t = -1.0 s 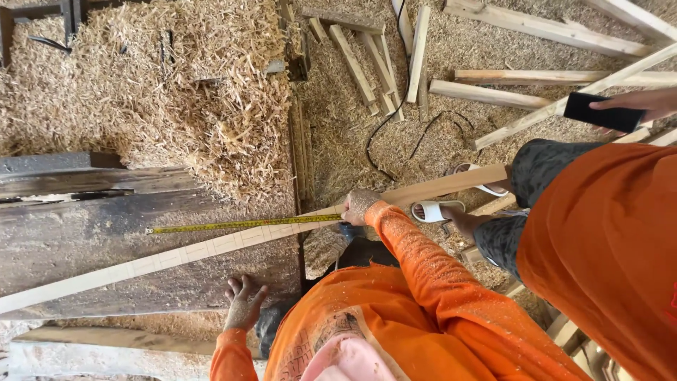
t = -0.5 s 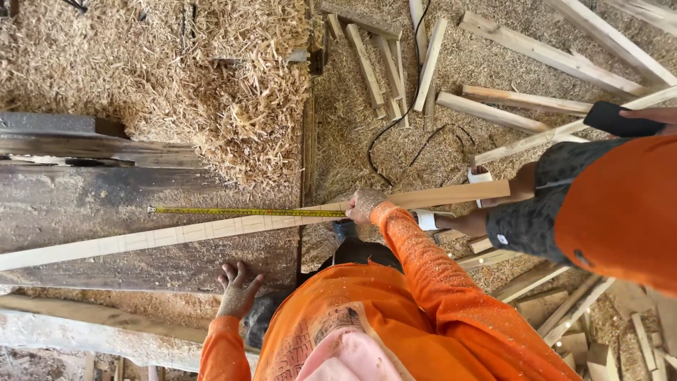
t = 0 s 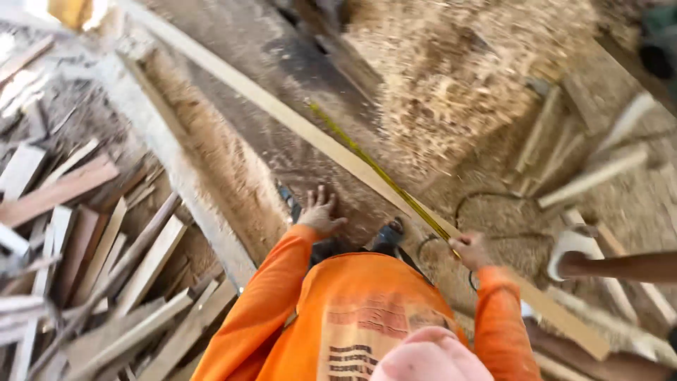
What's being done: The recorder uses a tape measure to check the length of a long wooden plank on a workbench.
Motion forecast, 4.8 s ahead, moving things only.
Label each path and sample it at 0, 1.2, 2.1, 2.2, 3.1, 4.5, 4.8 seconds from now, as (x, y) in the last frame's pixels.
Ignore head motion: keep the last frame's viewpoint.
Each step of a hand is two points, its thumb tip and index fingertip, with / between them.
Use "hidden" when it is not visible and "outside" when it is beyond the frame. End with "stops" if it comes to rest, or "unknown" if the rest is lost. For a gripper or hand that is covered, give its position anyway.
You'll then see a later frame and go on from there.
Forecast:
yellow tape measure: (385, 178) (368, 169) (369, 172) (371, 171) (360, 170) stops
left hand: (347, 221)/(333, 193) (340, 163)/(317, 143) stops
right hand: (450, 242)/(452, 249) (433, 226)/(435, 234) (433, 227)/(436, 236) (434, 227)/(435, 236) (425, 226)/(427, 232) stops

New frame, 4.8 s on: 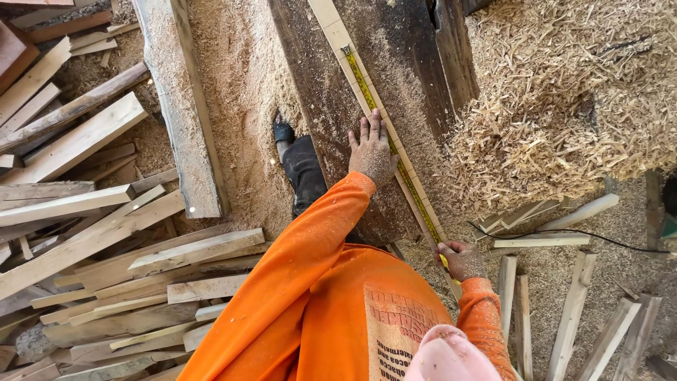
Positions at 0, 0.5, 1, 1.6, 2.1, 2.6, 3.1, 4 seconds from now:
right hand: (440, 244)/(438, 245) (438, 245)/(437, 243) (436, 245)/(433, 246) (435, 246)/(435, 248) (459, 293)/(459, 295) (455, 276)/(456, 277) (462, 257)/(461, 266) (448, 256)/(448, 261)

